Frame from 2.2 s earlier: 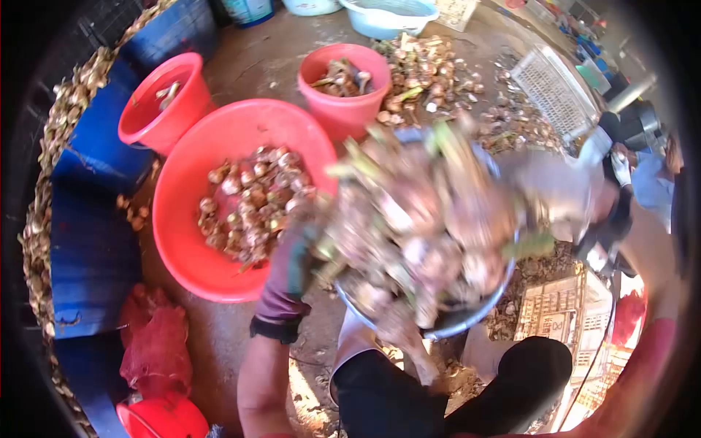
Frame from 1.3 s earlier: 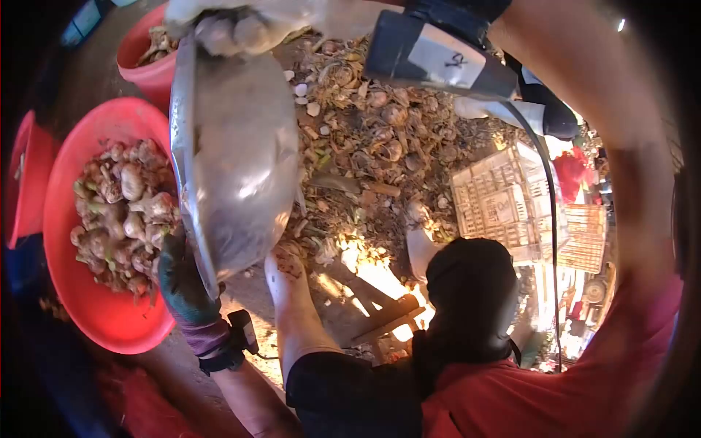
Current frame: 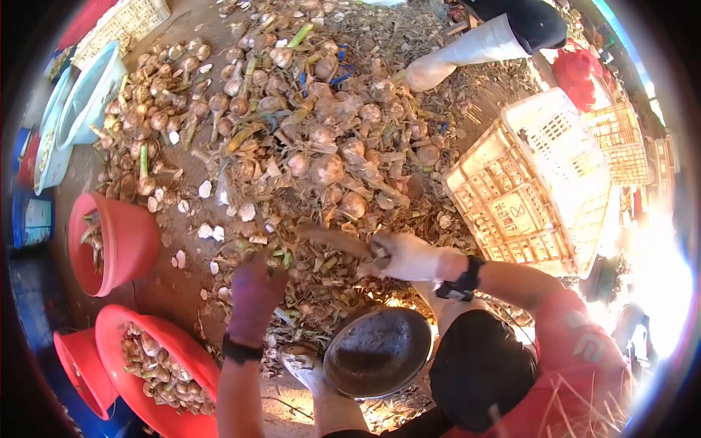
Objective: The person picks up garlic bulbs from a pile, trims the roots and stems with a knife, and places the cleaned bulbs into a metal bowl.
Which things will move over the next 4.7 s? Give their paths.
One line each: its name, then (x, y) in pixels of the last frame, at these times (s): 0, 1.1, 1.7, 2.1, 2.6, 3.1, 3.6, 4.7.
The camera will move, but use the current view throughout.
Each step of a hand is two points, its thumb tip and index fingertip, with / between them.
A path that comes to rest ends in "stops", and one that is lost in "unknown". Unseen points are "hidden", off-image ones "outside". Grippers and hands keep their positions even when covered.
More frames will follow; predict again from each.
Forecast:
broad-bladed knife: (337, 241) (410, 214) (327, 258) (321, 291) (334, 299) (343, 238) (339, 325) (344, 260)
garlic bulb: hidden hidden (338, 287) (320, 294) (319, 300) (298, 295) (288, 293) (391, 357)
left hand: (282, 271)/(269, 251) (344, 270)/(349, 264) (331, 294)/(326, 268) (342, 305)/(326, 276) (337, 305)/(324, 292) (313, 301)/(289, 270) (305, 296)/(291, 272) (338, 272)/(315, 241)
right hand: (373, 269)/(376, 253) (439, 241)/(434, 225) (365, 270)/(360, 251) (363, 280)/(358, 258) (369, 290)/(362, 272) (359, 259)/(368, 249) (371, 315)/(362, 294) (377, 260)/(379, 248)

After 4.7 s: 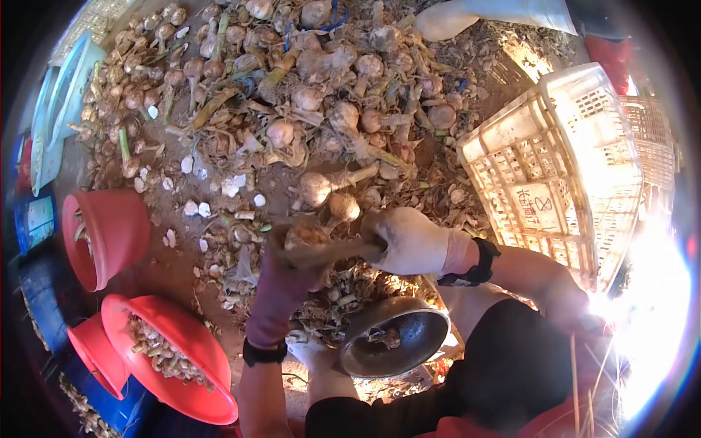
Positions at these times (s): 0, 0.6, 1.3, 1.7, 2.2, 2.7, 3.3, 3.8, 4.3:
broad-bladed knife: (329, 253) (313, 293) (316, 326) (290, 294) (364, 175) (355, 233) (326, 295) (322, 292) (333, 253)
garlic bulb: (307, 237) (300, 280) (237, 280) (293, 321) (406, 340) stops
garlic bulb: (344, 207) (344, 207) (344, 207) (344, 207) (344, 207) (343, 235) (310, 284) (257, 275) (337, 347)
left hand: (324, 260)/(298, 225) (316, 306)/(305, 289) (255, 292)/(216, 270) (283, 324)/(272, 296) (350, 262)/(338, 234) (359, 258)/(341, 219) (330, 306)/(310, 281) (270, 292)/(244, 260) (353, 358)/(350, 331)
right hand: (368, 255)/(372, 239) (355, 280)/(346, 262) (349, 314)/(350, 299) (328, 290)/(328, 270) (376, 205)/(382, 201) (390, 245)/(397, 233) (354, 282)/(346, 262) (351, 290)/(349, 276) (362, 264)/(364, 253)

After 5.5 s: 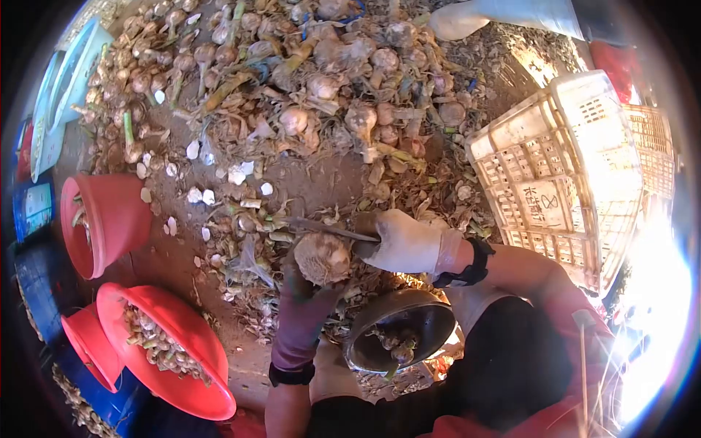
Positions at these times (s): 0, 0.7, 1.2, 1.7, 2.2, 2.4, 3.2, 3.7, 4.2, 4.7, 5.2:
broad-bladed knife: (334, 230) (327, 293) (331, 309) (345, 201) (371, 205) (371, 195) (322, 248) (303, 218) (315, 299) (360, 158) (338, 235)
garlic bulb: (322, 257) (319, 274) (310, 294) (407, 360) (416, 323) (416, 323) (416, 323) (416, 323) (416, 323) (416, 323) hidden
garlic bulb: (294, 120) (294, 120) (294, 120) (294, 120) (294, 120) (294, 120) (305, 272) (319, 273) (310, 279) (392, 324) (392, 324)
garlic bulb: hidden hidden hidden hidden hidden hidden hidden (310, 191) (310, 191) (310, 191) (322, 217)
left hand: (343, 286)/(319, 241) (336, 304)/(304, 273) (329, 317)/(313, 296) (367, 348)/(360, 307) (330, 285)/(314, 250) (311, 226)/(296, 199) (317, 268)/(308, 253) (333, 296)/(309, 253) (315, 294)/(303, 277) (364, 306)/(346, 263) (326, 225)/(321, 204)
right hand: (360, 251)/(363, 241) (364, 283)/(353, 262) (355, 286)/(346, 269) (351, 220)/(352, 212) (382, 223)/(384, 216) (386, 217)/(384, 209) (358, 243)/(360, 232) (326, 258)/(325, 255) (352, 285)/(349, 269) (371, 198)/(376, 195) (375, 238)/(376, 224)

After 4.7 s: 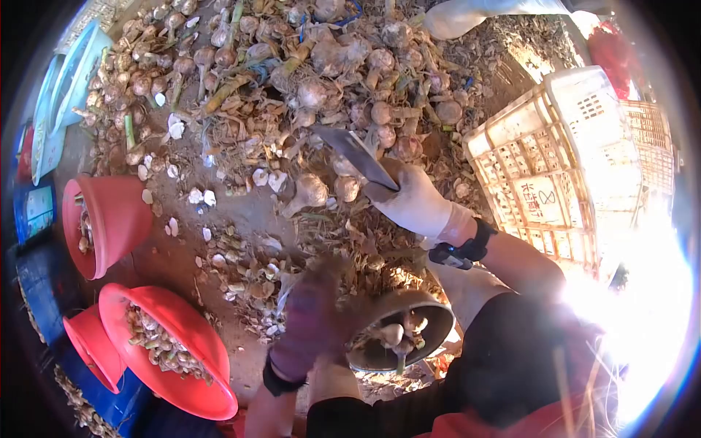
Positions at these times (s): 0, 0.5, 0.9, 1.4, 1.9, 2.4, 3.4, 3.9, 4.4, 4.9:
broad-bladed knife: (357, 157) (337, 233) (325, 281) (348, 224) (321, 262) (338, 247) (326, 281) (323, 296) (352, 195) (358, 232)
garlic bulb: (311, 191) (321, 215) (311, 266) (288, 281) (299, 292) (373, 342) (373, 342) (373, 342) hidden hidden
garlic bulb: (347, 188) (347, 188) (347, 188) (347, 188) (347, 188) (347, 188) (347, 188) (347, 188) (347, 188) (324, 239)
garlic bulb: (344, 164) (344, 164) (344, 164) (344, 164) (344, 164) (344, 164) (305, 273) (264, 266) hidden hidden
left hand: (363, 302)/(345, 260) (324, 223)/(320, 202) (329, 293)/(307, 263) (281, 295)/(277, 260) (299, 298)/(299, 273) (364, 206)/(337, 183) (315, 293)/(314, 275) (249, 282)/(266, 259) (394, 351)/(401, 316) (344, 244)/(343, 234)
right hand: (368, 196)/(374, 193) (373, 235)/(374, 222) (362, 269)/(355, 252) (350, 241)/(357, 235) (352, 256)/(350, 241) (369, 246)/(368, 230) (353, 261)/(352, 248) (354, 279)/(352, 265) (367, 224)/(372, 219) (380, 231)/(379, 223)

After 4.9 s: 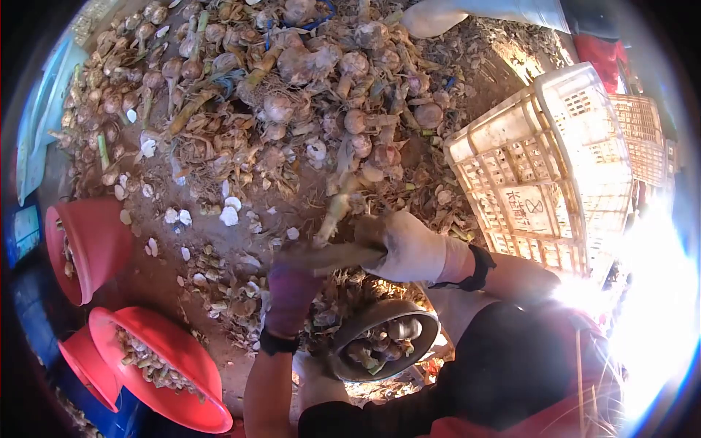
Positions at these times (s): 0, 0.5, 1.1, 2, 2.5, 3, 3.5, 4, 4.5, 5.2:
broad-bladed knife: (332, 256) (300, 289) (306, 271) (324, 239) (345, 207) (339, 204) (342, 201) (339, 206) (338, 188) (290, 306)
garlic bulb: (301, 257) (297, 319) (286, 289) (373, 373) hidden hidden hidden hidden hidden hidden
garlic bulb: hidden hidden hidden hidden hidden (237, 140) (237, 140) (237, 140) (240, 170) (279, 286)
clump of dry garlic husks and stalks: hidden hidden (200, 166) (200, 166) (207, 145) (221, 253) hidden hidden hidden hidden
left hand: (321, 262)/(320, 252) (290, 313)/(293, 301) (304, 310)/(277, 275) (376, 378)/(370, 334) (228, 189)/(216, 166) (209, 263)/(190, 239) (230, 209)/(221, 197) (161, 287)/(149, 272) (245, 199)/(237, 184) (293, 315)/(267, 288)
right hand: (355, 256)/(354, 245) (328, 272)/(331, 259) (319, 287)/(320, 273) (336, 252)/(342, 244) (354, 225)/(355, 213) (352, 222)/(355, 215) (356, 220)/(359, 212) (350, 223)/(350, 215) (355, 213)/(356, 203) (324, 293)/(318, 277)

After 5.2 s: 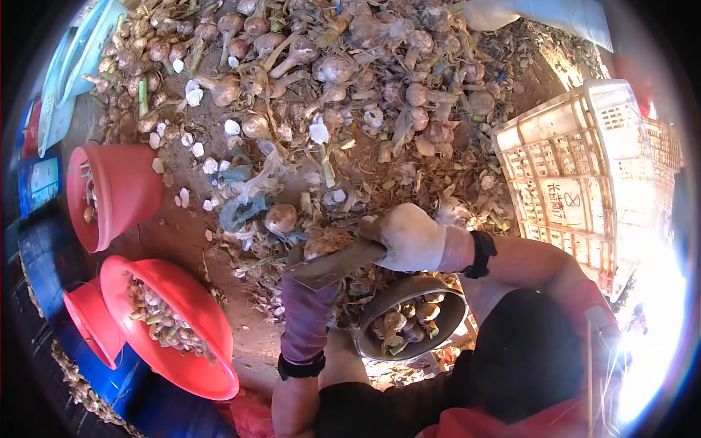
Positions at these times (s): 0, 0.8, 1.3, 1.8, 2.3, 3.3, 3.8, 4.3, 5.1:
broad-bladed knife: (336, 264) (337, 274) (368, 198) (370, 210) (353, 237) (355, 195) (331, 273) (332, 286) (327, 302)
garlic bulb: hidden hidden (319, 259) (323, 272) (331, 255) (387, 330) (387, 330) (387, 330) hidden
garlic bulb: (325, 243) (295, 248) (418, 342) (418, 342) (418, 342) hidden hidden hidden hidden
garlic bulb: (282, 219) (282, 219) (282, 219) (282, 219) (282, 219) (282, 219) (326, 246) (322, 263) (261, 238)
left hand: (341, 272)/(312, 244) (287, 282)/(289, 254) (347, 286)/(338, 261) (333, 270)/(332, 256) (344, 280)/(317, 242) (314, 248)/(278, 229) (348, 270)/(313, 229) (334, 289)/(300, 252) (250, 257)/(238, 232)
right hand: (374, 253)/(370, 236) (376, 280)/(380, 263) (387, 224)/(389, 216) (394, 222)/(393, 214) (362, 255)/(363, 241) (375, 222)/(378, 212) (377, 261)/(370, 245) (370, 273)/(370, 254) (369, 300)/(366, 278)

